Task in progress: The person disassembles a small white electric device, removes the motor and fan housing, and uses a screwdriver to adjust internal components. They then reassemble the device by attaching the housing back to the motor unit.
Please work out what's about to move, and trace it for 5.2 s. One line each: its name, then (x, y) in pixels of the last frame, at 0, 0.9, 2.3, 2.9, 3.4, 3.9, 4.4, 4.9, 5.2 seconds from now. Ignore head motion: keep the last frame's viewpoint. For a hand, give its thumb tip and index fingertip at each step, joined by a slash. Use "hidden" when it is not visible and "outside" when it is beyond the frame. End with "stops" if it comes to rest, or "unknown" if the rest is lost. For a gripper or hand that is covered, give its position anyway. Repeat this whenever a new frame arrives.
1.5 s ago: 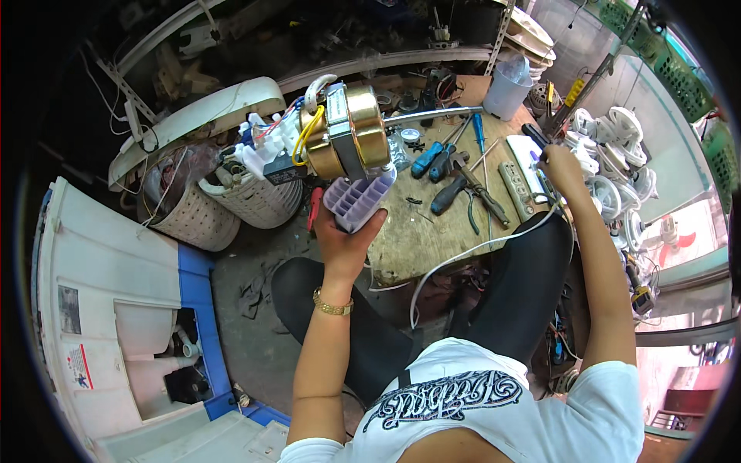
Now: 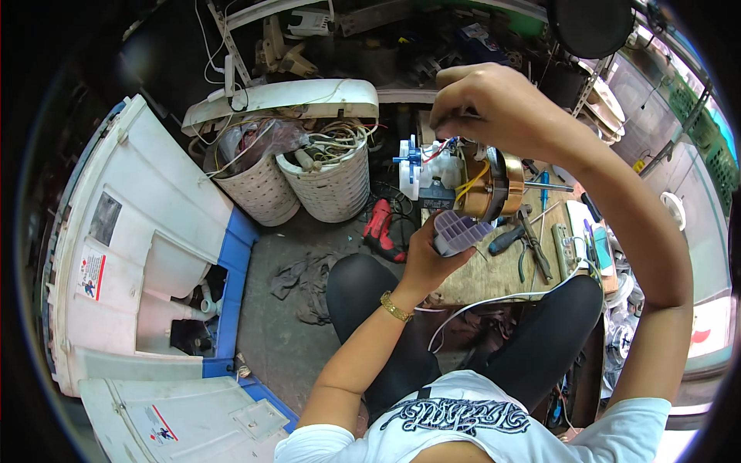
brass fan motor with white plastic neck: (477, 185) (479, 200) (485, 234) (459, 199) (448, 206) (424, 224) (459, 282) (472, 276) (449, 269)
left hand: (474, 250)/(461, 221) (472, 260)/(463, 237) (469, 277)/(464, 246) (454, 267)/(451, 239) (448, 271)/(449, 246) (430, 303)/(432, 249) (439, 357)/(472, 336) (456, 338)/(481, 340) (426, 326)/(464, 328)
right hand: (447, 130)/(443, 116) (453, 177)/(438, 161) (465, 211)/(459, 195) (576, 146)/(572, 131) (557, 254)/(560, 248) (551, 257)/(565, 246) (463, 366)/(498, 284) (467, 320)/(490, 280) (444, 314)/(476, 275)

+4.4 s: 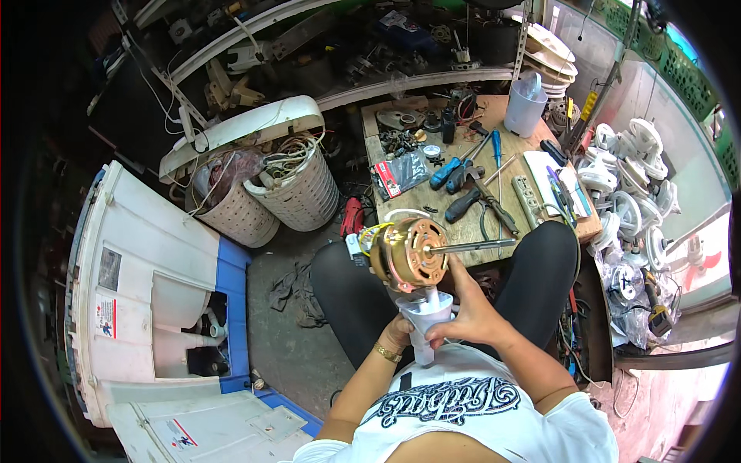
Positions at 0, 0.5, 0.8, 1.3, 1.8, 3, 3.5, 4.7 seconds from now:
brass fan motor with white plastic neck: (408, 255) (430, 249) (410, 249) (398, 258) (412, 246) (400, 250) (396, 249) (401, 243)
round white vented motor cover: hidden hidden hidden hidden hidden hidden (454, 222) (390, 247)
left hand: (405, 330)/(442, 306) (425, 309)/(457, 308) (399, 305)/(441, 300) (391, 308)/(396, 297) (424, 257)/(405, 199) (392, 253)/(395, 236) (377, 239)/(400, 231) (362, 207)/(359, 184)
right hand: (424, 334)/(446, 248) (429, 290)/(450, 248) (408, 289)/(437, 246) (394, 304)/(427, 255) (412, 301)/(434, 254) (544, 83)/(543, 78) (455, 178)/(429, 164) (486, 172)/(482, 165)

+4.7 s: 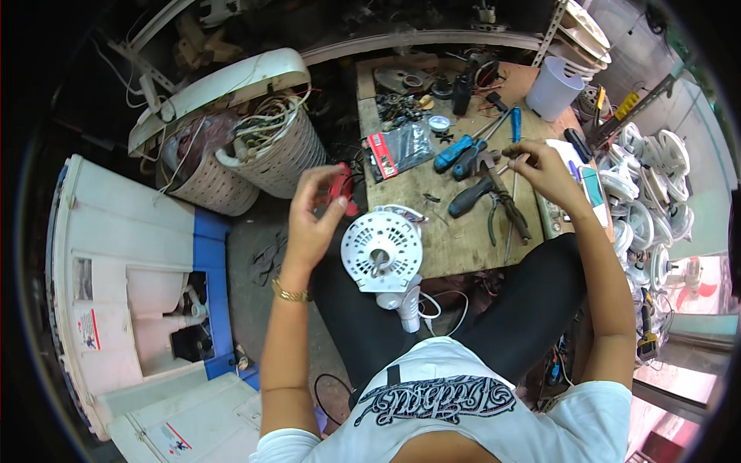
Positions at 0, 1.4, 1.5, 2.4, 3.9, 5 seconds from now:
large blue and black screwdriver: (454, 153) (472, 138) (468, 144) (656, 217) (678, 170) (672, 166)
dark-handled screwdriver: (467, 161) (467, 161) (467, 161) (469, 134) hidden hidden
left hand: (350, 199)/(347, 168) (455, 144)/(455, 143) (453, 145)/(453, 146) (463, 149)/(449, 141) (451, 131)/(451, 127) (431, 136)/(435, 124)
right hand: (508, 165)/(503, 154) (526, 147)/(526, 142) (527, 146)/(526, 141) (642, 204)/(641, 199) (657, 159)/(644, 141) (648, 157)/(636, 139)

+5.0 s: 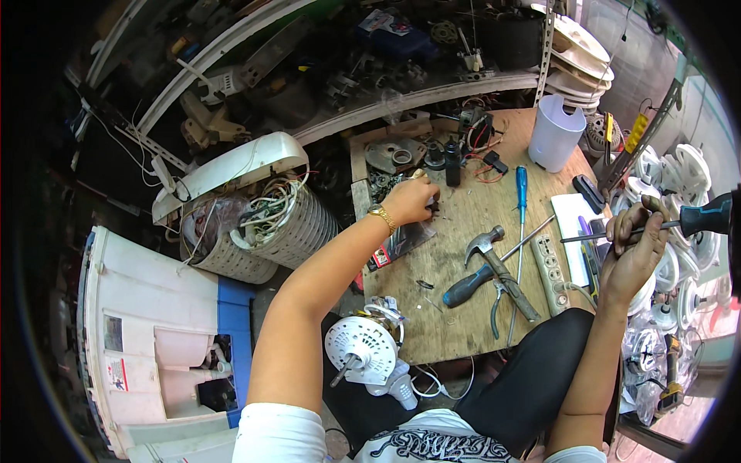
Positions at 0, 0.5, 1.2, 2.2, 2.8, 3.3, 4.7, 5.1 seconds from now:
large blue and black screwdriver: (688, 221) (687, 215) (688, 212) (688, 207) (689, 202) (715, 239) (438, 277) (438, 279)
small round white cap: hidden (434, 196) (457, 180) (525, 227) stops
left hand: (428, 212)/(431, 198) (426, 204)/(434, 183) (457, 191)/(456, 178) (442, 218)/(445, 215) (458, 205)/(453, 199) (393, 162)/(389, 176) (344, 336)/(337, 335) (342, 334)/(335, 334)
right hand: (658, 214)/(643, 193) (655, 211)/(636, 194) (654, 210)/(636, 194) (658, 209)/(641, 192) (656, 206)/(639, 190) (685, 243)/(675, 221) (417, 334)/(426, 318) (415, 333)/(426, 316)

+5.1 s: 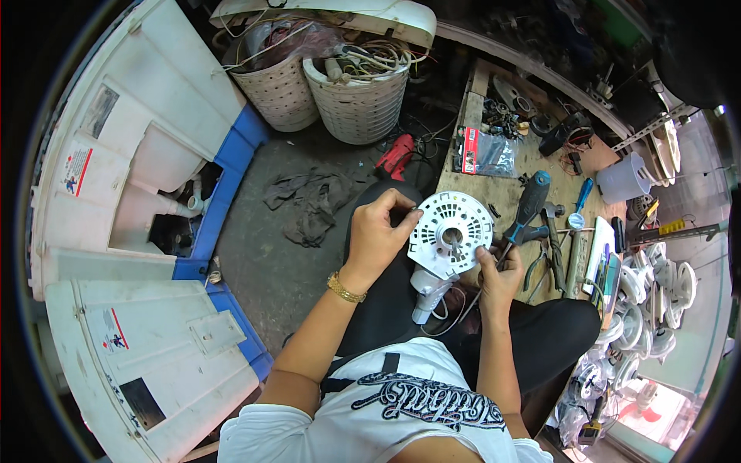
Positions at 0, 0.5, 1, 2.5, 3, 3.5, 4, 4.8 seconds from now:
large blue and black screwdriver: (524, 213) (536, 217) (588, 382) (585, 388) (599, 384) (592, 372) (582, 374) (561, 366)
left hand: (420, 211)/(410, 207) (400, 205)/(398, 205) (425, 270)/(444, 270) (441, 274)/(466, 270) (440, 256)/(440, 219) unknown
right hand: (479, 247)/(489, 238) (504, 253)/(504, 245) (567, 381)/(551, 361) (545, 366)/(548, 345) (557, 349)/(556, 329) (536, 325)/(539, 308) (519, 311)/(526, 299) (494, 306)/(503, 285)

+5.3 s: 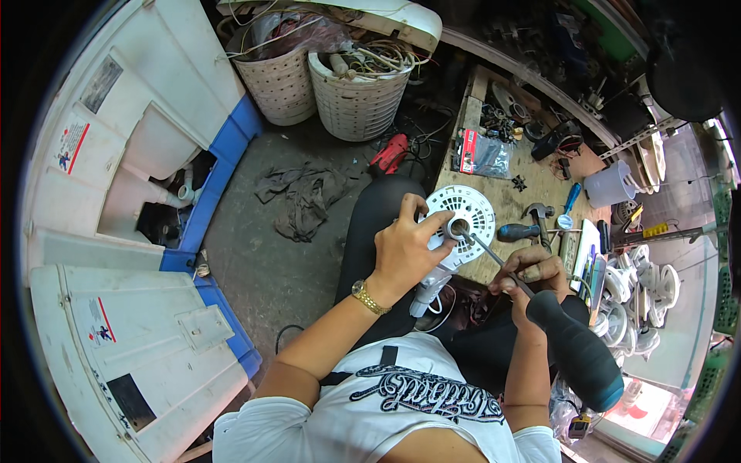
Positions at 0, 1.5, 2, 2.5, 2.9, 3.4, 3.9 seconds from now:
large blue and black screwdriver: (565, 338) (561, 340) (573, 328) (554, 333) (559, 346) (558, 331) (569, 322)
left hand: (448, 244)/(449, 217) (448, 243)/(448, 216) (440, 241)/(433, 211) (488, 269)/(499, 254) (484, 269)/(492, 242) (450, 241)/(454, 216) (437, 233)/(440, 213)
right hand: (507, 283)/(515, 270) (502, 285)/(510, 280) (511, 282)/(525, 272) (499, 286)/(522, 271) (536, 392)/(541, 397) (540, 388)/(566, 364) (544, 371)/(590, 334)

